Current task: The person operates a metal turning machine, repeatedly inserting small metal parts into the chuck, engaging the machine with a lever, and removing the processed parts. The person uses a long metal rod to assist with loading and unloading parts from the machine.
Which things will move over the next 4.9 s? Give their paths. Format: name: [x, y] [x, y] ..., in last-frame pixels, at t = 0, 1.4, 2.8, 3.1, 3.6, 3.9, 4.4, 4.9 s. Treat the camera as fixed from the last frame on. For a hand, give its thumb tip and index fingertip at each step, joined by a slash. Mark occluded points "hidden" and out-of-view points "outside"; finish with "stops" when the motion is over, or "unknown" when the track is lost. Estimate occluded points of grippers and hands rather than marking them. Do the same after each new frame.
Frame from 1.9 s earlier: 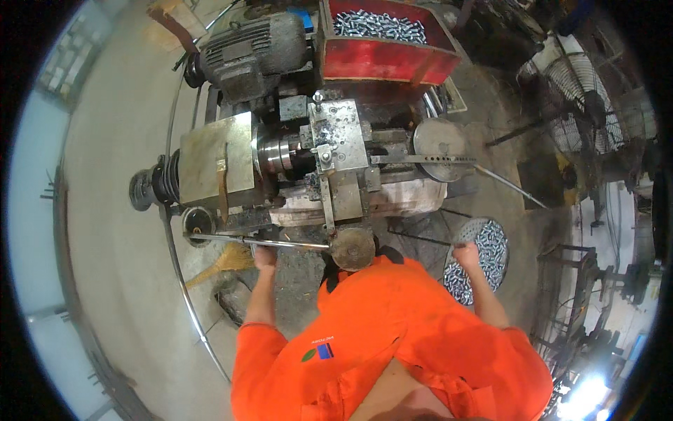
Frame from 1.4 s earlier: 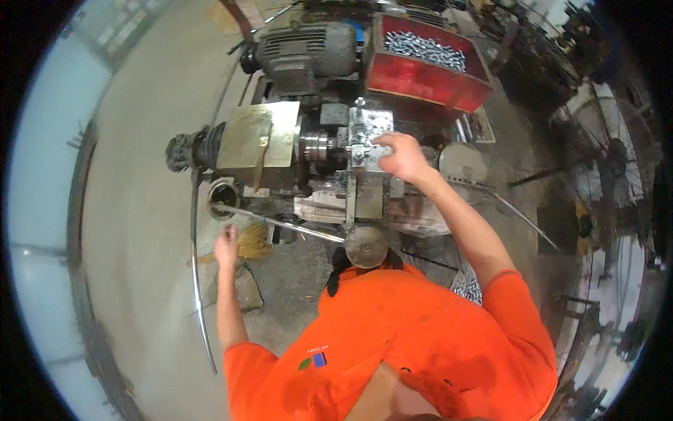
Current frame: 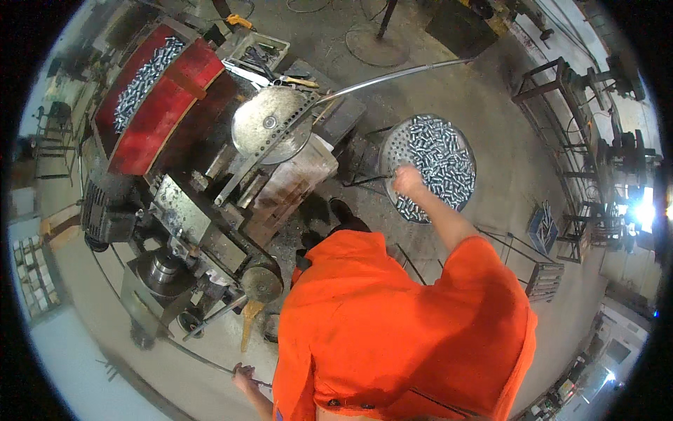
long steel chuck lever: [210, 363] [216, 359] [219, 382] stops
steel feed lever on large disc: [397, 74] [397, 74] [397, 74] [392, 72] [402, 92] [374, 149] [366, 152] [399, 68]
steel tool block carriage: [181, 210] [181, 210] [181, 210] [181, 210] [192, 200] [191, 200] [188, 204] [180, 211]
left hand: [239, 364]/[240, 363] [242, 359]/[242, 362] [237, 326]/[235, 327] [240, 307]/[239, 306] [214, 322]/[214, 319] [209, 309]/[213, 310] [212, 310]/[215, 310] [207, 318]/[221, 313]
right hand: [397, 185]/[400, 180] [189, 246]/[181, 242] [211, 220]/[197, 216] [330, 120]/[318, 107] [411, 105]/[413, 96] [400, 178]/[402, 169] [393, 180]/[396, 173] [383, 89]/[379, 61]

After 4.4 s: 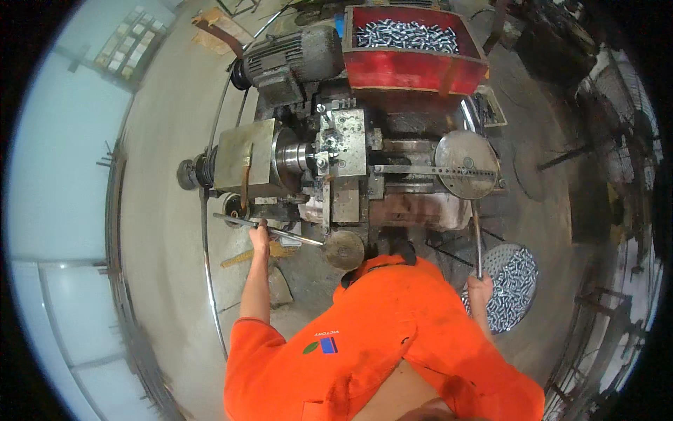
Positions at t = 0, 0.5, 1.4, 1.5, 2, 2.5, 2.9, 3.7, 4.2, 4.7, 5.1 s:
long steel chuck lever: [207, 274] [207, 274] [207, 274] [207, 274] [217, 273] [230, 267] [224, 258] stops
steel feed lever on large disc: [478, 242] [547, 212] stops
small shiny metal part: [313, 157] [313, 157] [313, 157] [313, 157] [316, 160] [319, 164] [349, 230] [370, 243] [361, 251] [363, 246] [365, 243]
left hand: [263, 221]/[263, 223] [255, 221]/[267, 230] [293, 237]/[287, 237] [284, 238]/[278, 240] [215, 297]/[222, 304] [238, 290]/[240, 296] [342, 230]/[347, 239] [349, 232]/[353, 241] [360, 246]/[356, 266] [357, 241]/[358, 262] [359, 240]/[361, 260]
right hand: [476, 277]/[481, 274] [528, 215]/[542, 196] [450, 212]/[451, 198] [409, 181]/[407, 163] [315, 164]/[314, 161] [322, 176]/[319, 166] [362, 252]/[363, 243] [381, 271]/[371, 253] [375, 276]/[362, 262] [380, 271]/[365, 257] [384, 269]/[367, 254]

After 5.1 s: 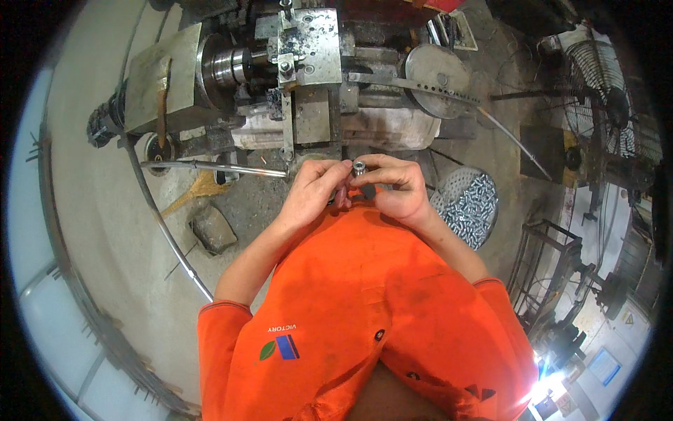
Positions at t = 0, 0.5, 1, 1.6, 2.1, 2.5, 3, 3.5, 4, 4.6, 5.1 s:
long steel chuck lever: [161, 221] [161, 221] [161, 221] [161, 221] [161, 221] [161, 221] [161, 221] [176, 239] [140, 230] [138, 238] [138, 238]
small shiny metal part: [359, 167] outside hidden hidden hidden hidden hidden hidden hidden hidden hidden
small shiny metal part: hidden hidden hidden hidden [427, 165] [338, 155] [267, 82] [259, 70] [271, 60] [261, 64] [261, 64]
left hand: [347, 163]/[349, 190] [284, 169]/[287, 162] [239, 187]/[239, 177] [236, 197]/[237, 186] [266, 197]/[260, 188] [337, 156]/[328, 158] [188, 172]/[196, 173] [200, 263]/[193, 264] [152, 265]/[145, 262] [230, 178]/[225, 174] [197, 185]/[192, 179]
right hand: [380, 198]/[357, 181] [403, 18]/outside [382, 178]/[382, 164] [449, 196]/[451, 194] [427, 179]/[428, 167] [359, 189]/[343, 168] [300, 110]/[285, 95] [273, 72]/[265, 67] [282, 67]/[277, 63] [389, 113]/[381, 96] [500, 145]/[508, 129]

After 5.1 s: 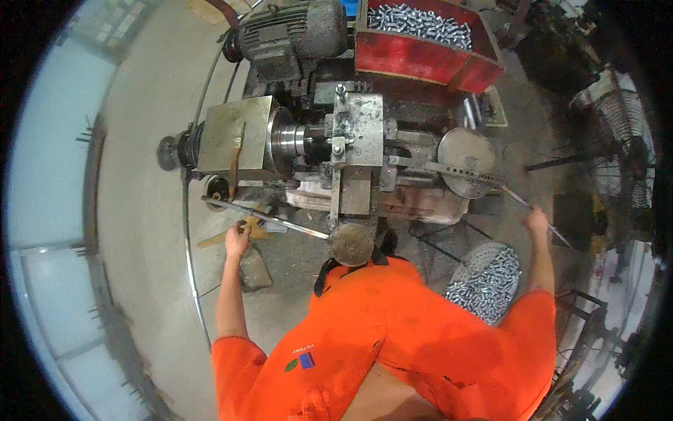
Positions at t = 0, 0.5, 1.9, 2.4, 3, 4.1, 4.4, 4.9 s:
long steel chuck lever: [189, 263] [189, 263] [189, 263] [189, 263] [201, 267] [195, 230] [189, 227] [209, 253]
steel feed lever on large disc: [537, 214] [486, 242] [537, 217] stops
left hand: [248, 226]/[244, 220] [252, 203]/[255, 210] [278, 220]/[273, 217] [280, 226]/[270, 226] [202, 284]/[211, 289] [212, 249]/[210, 247] [208, 248]/[207, 249] [219, 257]/[210, 255]
right hand: [527, 219]/[535, 203] [481, 268]/[487, 263] [458, 294]/[460, 289] [456, 199]/[455, 183] [321, 153]/[323, 143] [458, 282]/[462, 281] [470, 278]/[472, 278] [457, 235]/[450, 224]

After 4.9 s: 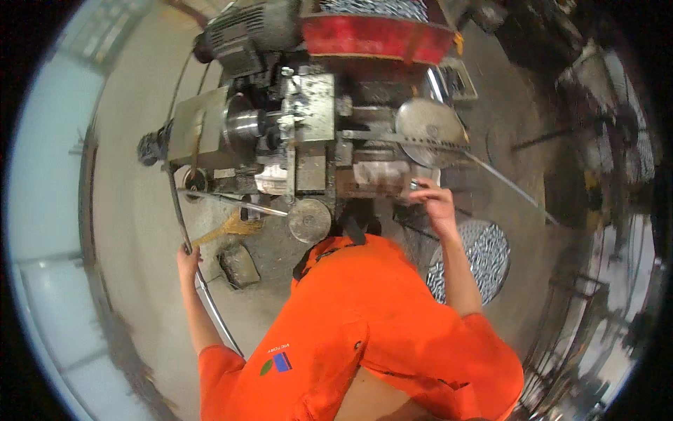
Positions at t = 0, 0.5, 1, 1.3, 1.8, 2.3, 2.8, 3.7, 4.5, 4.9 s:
long steel chuck lever: [187, 244] [197, 239] [200, 235] [171, 243] [167, 250] stops
steel feed lever on large disc: [513, 186] [513, 186] [513, 186] [513, 186] [513, 186] [515, 186] [472, 205] [507, 187] [517, 184] [517, 184]
small shiny metal part: [415, 186] [272, 120] [276, 117] [279, 115] [270, 123] stops
left hand: [196, 248]/[190, 247] [224, 288]/[219, 290] [210, 276]/[208, 277] [172, 274]/[169, 272] [245, 219]/[242, 213] [233, 217]/[229, 212] [217, 193]/[225, 204] [225, 194]/[231, 207] [266, 215]/[260, 213] [255, 215]/[250, 216]
right hand: [421, 205]/[411, 193] [282, 131]/[283, 125] [281, 124]/[288, 117] [287, 121]/[290, 117] [352, 149]/[349, 139] [494, 186]/[501, 169] [476, 238]/[484, 232] [505, 192]/[517, 185] [447, 255]/[448, 250] [394, 144]/[393, 128]

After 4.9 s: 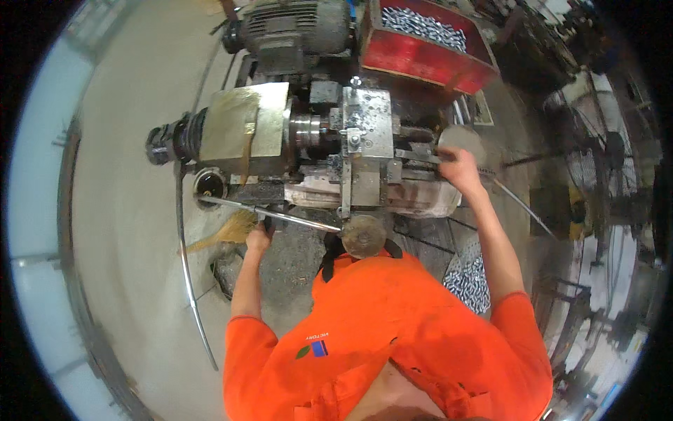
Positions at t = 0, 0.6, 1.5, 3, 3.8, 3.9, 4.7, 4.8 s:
long steel chuck lever: [186, 268] [208, 263] [191, 233] [208, 253] [219, 282] stops
small shiny metal part: hidden hidden hidden hidden [378, 189] [361, 195] [358, 200] [354, 199]
left hand: [272, 223]/[265, 224] [216, 286]/[217, 293] [204, 254]/[203, 253] [214, 256]/[212, 256] [296, 196]/[302, 195] [344, 194]/[354, 200] [356, 198]/[351, 211] [348, 198]/[345, 209]
right hand: [443, 169]/[441, 154] [330, 142]/[333, 134] [442, 272]/[446, 268] [464, 252]/[463, 255] [399, 212]/[380, 203] [383, 215]/[366, 207] [371, 228]/[355, 217] [367, 224]/[352, 214]

